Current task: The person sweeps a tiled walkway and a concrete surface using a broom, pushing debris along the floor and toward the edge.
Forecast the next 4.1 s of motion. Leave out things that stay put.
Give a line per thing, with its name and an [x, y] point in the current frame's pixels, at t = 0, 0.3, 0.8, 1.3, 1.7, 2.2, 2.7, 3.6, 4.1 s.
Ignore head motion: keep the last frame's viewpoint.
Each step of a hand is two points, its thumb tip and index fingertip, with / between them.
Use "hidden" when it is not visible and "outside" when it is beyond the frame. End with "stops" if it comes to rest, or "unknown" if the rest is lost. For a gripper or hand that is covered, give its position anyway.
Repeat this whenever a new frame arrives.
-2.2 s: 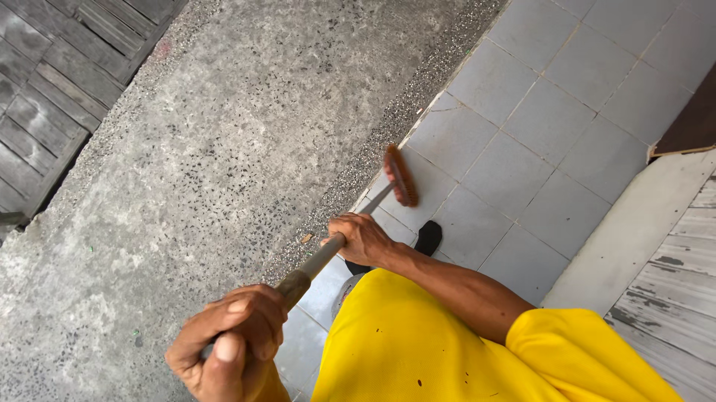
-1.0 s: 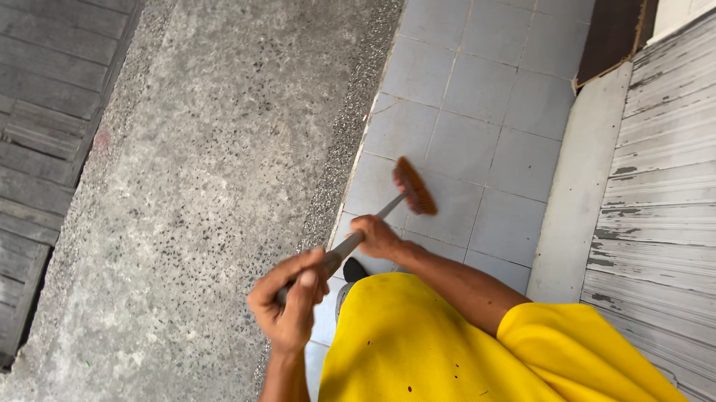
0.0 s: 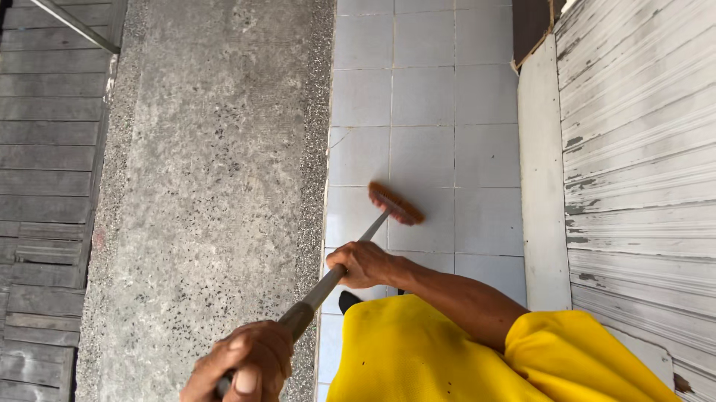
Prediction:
broom with orange bristles and gray handle: [368, 234] [421, 175] [440, 175] [511, 146] [529, 194] [500, 286] [459, 344] [363, 332] [297, 380]
left hand: [247, 371]/[239, 334] [361, 252]/[372, 231] [397, 267]/[407, 243] [498, 212]/[513, 198] [499, 268]/[526, 256] [450, 363]/[471, 354] outside outside outside
right hand: [336, 277]/[343, 274] [385, 206]/[394, 209] [391, 216]/[395, 218] [465, 179]/[470, 178] [470, 212]/[476, 215] [451, 282]/[458, 287] [415, 322]/[424, 325] [343, 321]/[350, 323] [290, 376]/[291, 378]

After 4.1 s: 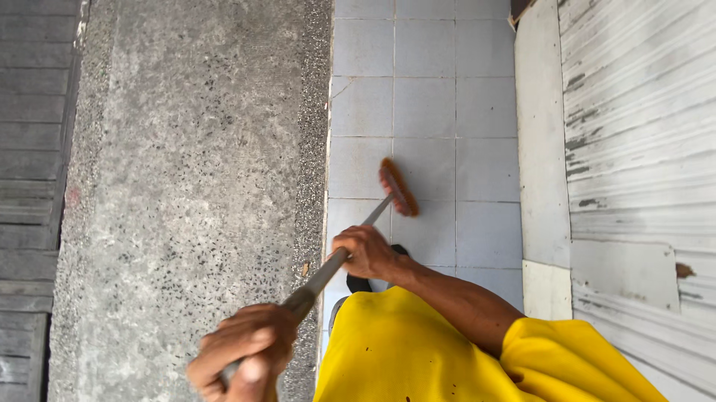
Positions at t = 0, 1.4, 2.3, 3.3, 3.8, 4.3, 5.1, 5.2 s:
broom with orange bristles and gray handle: [370, 220] [344, 278] [289, 280] [270, 301] [305, 297] [271, 351] [317, 312] [348, 271]
left hand: [251, 360]/[258, 332] outside/[281, 396] outside outside outside outside outside outside
right hand: [339, 256]/[340, 257] [315, 310]/[329, 304] [281, 308]/[297, 305] [276, 329]/[285, 327] [298, 313]/[311, 309] [280, 345]/[287, 352] [304, 323]/[309, 325] [332, 282]/[334, 284]

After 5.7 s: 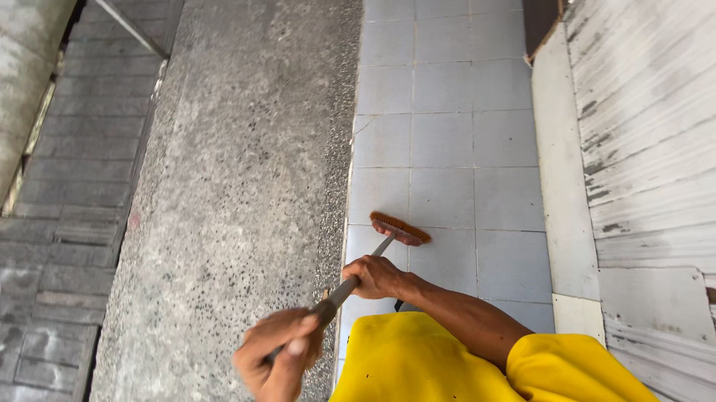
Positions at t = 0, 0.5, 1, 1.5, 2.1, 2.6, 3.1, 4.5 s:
broom with orange bristles and gray handle: [378, 251] [487, 177] [535, 209] [525, 298] [503, 393] outside [482, 394] [416, 382]
left hand: [303, 334]/[313, 312] [454, 249]/[467, 236] [517, 279]/[535, 270] [483, 382]/[505, 377] outside outside outside outside
right hand: [352, 282]/[358, 284] [444, 205]/[445, 206] [484, 228]/[489, 229] [477, 298]/[481, 299] [458, 365]/[464, 368] [437, 376]/[445, 378] [416, 372]/[419, 362] [383, 374]/[390, 374]

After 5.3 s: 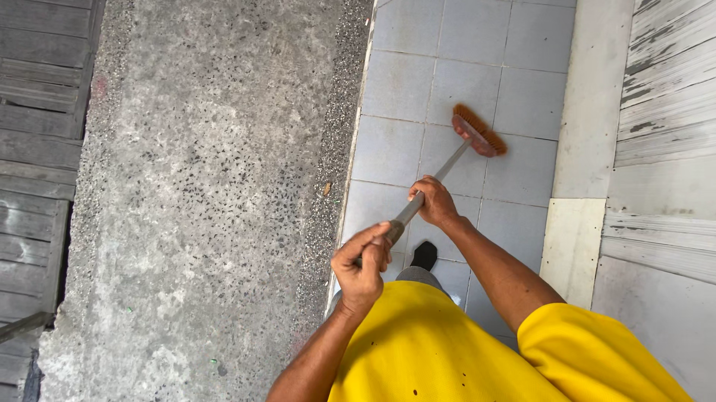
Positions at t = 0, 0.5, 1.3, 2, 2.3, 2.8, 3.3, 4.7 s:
broom with orange bristles and gray handle: [441, 174] [313, 224] [330, 241] [441, 236] [542, 183] [622, 168] [643, 245] [497, 375]
left hand: [375, 240]/[385, 225] [271, 362]/[263, 339] [303, 363]/[283, 372] [425, 380]/[411, 366] [523, 302]/[535, 301] [634, 249]/[645, 241] [653, 340]/[666, 338] outside
right hand: [409, 195]/[412, 196] [298, 259]/[310, 253] [294, 282]/[311, 277] [367, 264]/[382, 264] [456, 200]/[462, 204] [535, 181]/[539, 184] [543, 232]/[548, 237] [409, 325]/[416, 327]

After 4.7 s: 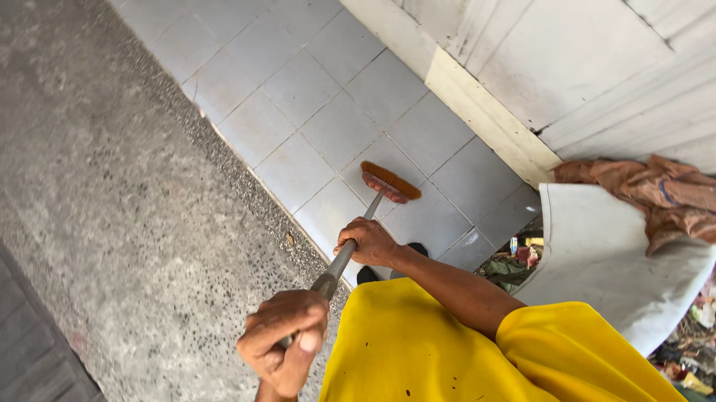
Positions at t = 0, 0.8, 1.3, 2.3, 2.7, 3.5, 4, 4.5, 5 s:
broom with orange bristles and gray handle: [369, 213] [405, 189] [408, 152] [292, 271] [308, 277] [283, 348] [271, 370] [261, 220] [318, 136]
left hand: [313, 336]/[312, 308] [373, 300]/[376, 279] [386, 236]/[386, 216] [300, 388]/[290, 374] outside outside outside [288, 292]/[258, 264] [324, 190]/[306, 161]
right hand: [337, 251]/[344, 248] [371, 247]/[375, 243] [379, 203]/[384, 202] [302, 310]/[309, 304] [316, 304]/[322, 301] [297, 366]/[304, 361] [291, 375]/[290, 376] [295, 256]/[281, 224] [344, 178]/[347, 153]

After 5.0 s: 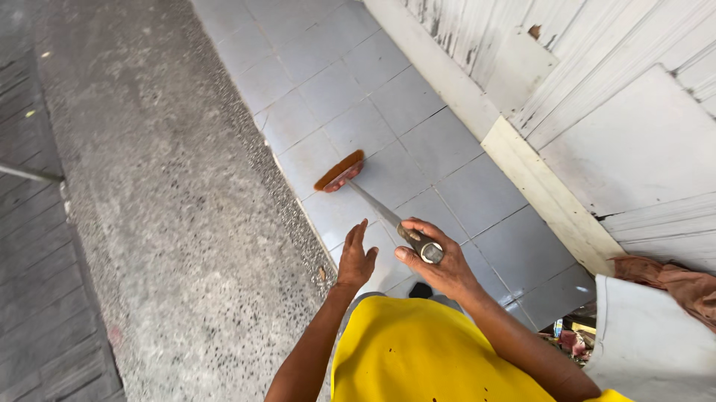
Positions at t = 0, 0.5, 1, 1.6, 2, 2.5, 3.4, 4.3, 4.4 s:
broom with orange bristles and gray handle: [383, 210] [379, 166] [419, 134] [469, 185] [511, 260] [519, 326] [563, 308] [493, 376] [464, 389]
left hand: [374, 249]/[362, 219] [396, 198]/[405, 182] [427, 175]/[435, 171] [459, 218]/[470, 218] [485, 283]/[494, 286] [483, 339]/[491, 344] [508, 321]/[509, 326] [444, 359]/[446, 373] [421, 369]/[422, 383]
right hand: [401, 255]/[406, 229] [421, 222]/[425, 206] [433, 208]/[449, 197] [460, 272]/[478, 269] [475, 375]/[497, 379] outside outside outside outside

